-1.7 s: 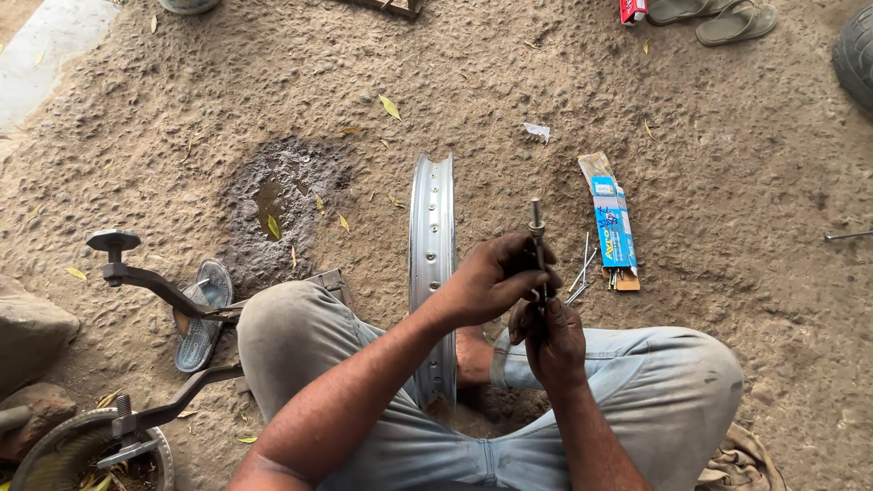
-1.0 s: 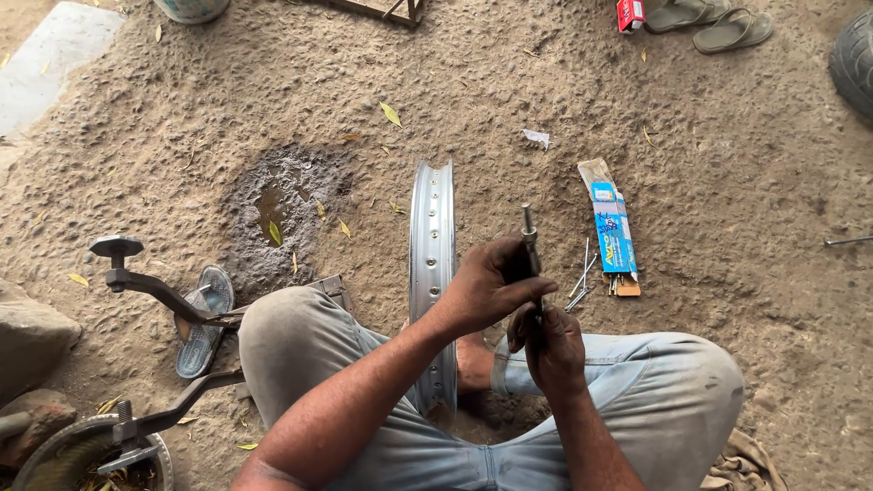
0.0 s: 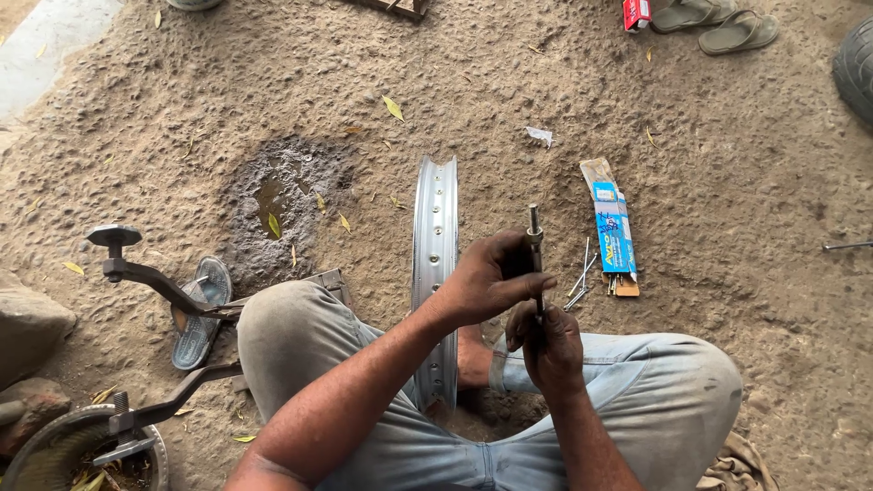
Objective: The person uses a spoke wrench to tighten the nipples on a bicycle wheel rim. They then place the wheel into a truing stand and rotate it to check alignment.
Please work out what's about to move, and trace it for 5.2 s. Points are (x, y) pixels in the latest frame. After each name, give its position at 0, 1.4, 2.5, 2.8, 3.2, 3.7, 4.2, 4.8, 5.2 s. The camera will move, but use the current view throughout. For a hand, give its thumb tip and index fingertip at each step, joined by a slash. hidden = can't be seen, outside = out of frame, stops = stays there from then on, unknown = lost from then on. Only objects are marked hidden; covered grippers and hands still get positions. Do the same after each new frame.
silver spoked wheel: (435, 277) (435, 277) (435, 277) (486, 290) (527, 274) (530, 277) (524, 277) (501, 291) (425, 288)
steel axle rod: (537, 262) (538, 259) hidden hidden hidden (492, 234) (476, 272) (473, 284) (470, 292)
small metal axle nut: hidden hidden (537, 321) (563, 321) hidden hidden hidden hidden hidden
left hand: (546, 286)/(538, 269) (558, 285)/(544, 278) (449, 172)/(444, 174) (503, 183)/(507, 188) (484, 218)/(481, 209) (499, 242)/(486, 221) (446, 234)/(436, 230) (431, 300)/(428, 307) (411, 274)/(401, 278)
right hand: (556, 309)/(521, 323) (560, 309)/(527, 314) (541, 299)/(530, 300) (577, 298)/(559, 305) (656, 282)/(631, 282) (640, 281)/(621, 281) (630, 280)/(610, 280) (541, 302)/(539, 322) (497, 311)/(493, 308)

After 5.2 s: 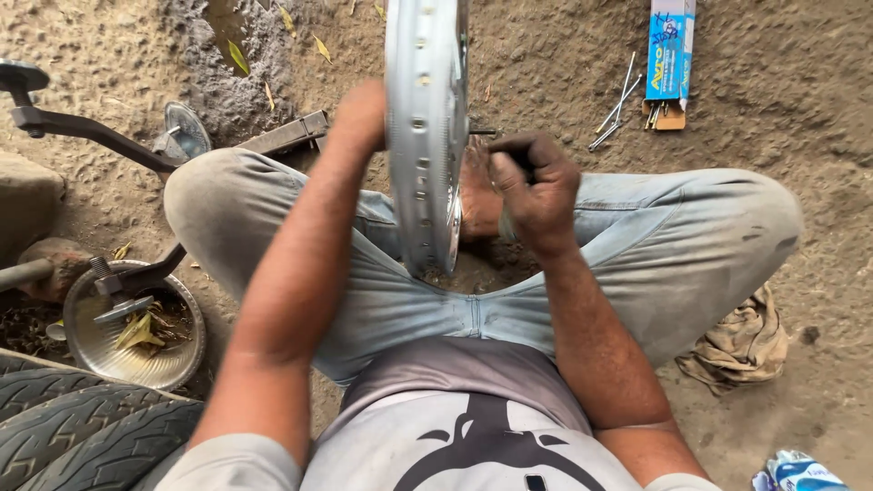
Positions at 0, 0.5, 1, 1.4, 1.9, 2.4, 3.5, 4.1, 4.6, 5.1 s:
silver spoked wheel: (426, 130) (421, 126) (430, 121) (434, 120) (435, 124) (433, 121) (441, 121) (450, 119) (456, 122) (470, 113)
steel axle rod: (479, 132) (481, 129) (484, 125) (483, 126) (482, 128) (481, 126) (482, 118) (483, 118) (494, 128) (504, 123)
left hand: (408, 112)/(397, 118) (437, 115)/(427, 109) (433, 114)/(426, 108) (434, 117)/(428, 112) (432, 119)/(428, 114) (429, 118)/(426, 112) (424, 108)/(419, 106) (440, 102)/(434, 101) (438, 94)/(432, 98) (458, 92)/(450, 98)
right hand: (503, 154)/(499, 151) (517, 124)/(517, 118) (504, 98)/(505, 92) (496, 107)/(505, 108) (499, 109)/(495, 112) (498, 117)/(496, 112) (489, 89)/(484, 122) (478, 93)/(475, 116) (492, 108)/(504, 118) (504, 101)/(497, 124)

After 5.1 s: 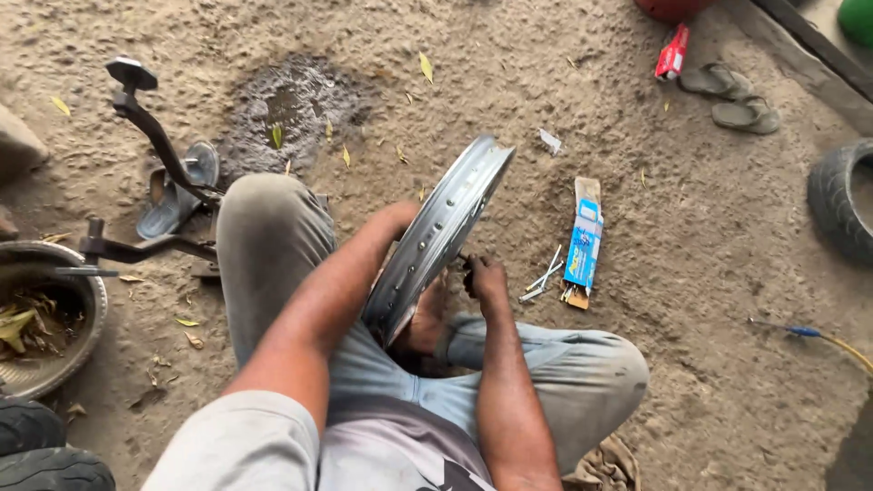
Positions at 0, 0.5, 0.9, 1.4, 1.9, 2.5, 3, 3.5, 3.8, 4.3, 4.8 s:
left hand: (434, 222)/(426, 224) (437, 209)/(440, 212) (436, 208)/(438, 206) (434, 204)/(436, 210) (434, 226)/(427, 224) (431, 231)/(423, 230) (432, 231)/(425, 232) (426, 226)/(422, 230) (425, 235)/(421, 238) (428, 239)/(422, 240) (429, 241)/(422, 239)
right hand: (466, 240)/(456, 255) (470, 242)/(460, 262) (470, 237)/(461, 252) (472, 240)/(459, 262) (472, 239)/(461, 259) (472, 230)/(472, 246) (471, 243)/(463, 259) (472, 247)/(463, 259) (475, 239)/(469, 262) (471, 238)/(465, 256) (474, 232)/(483, 245)

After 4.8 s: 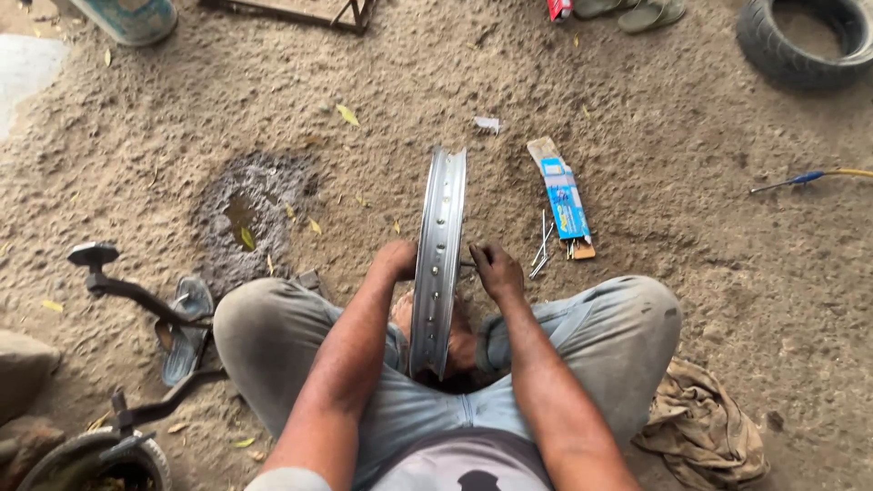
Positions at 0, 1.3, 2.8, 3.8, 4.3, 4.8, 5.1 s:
right hand: (459, 238)/(475, 244) (460, 245)/(464, 257) (466, 246)/(462, 261) (457, 252)/(465, 271) stops

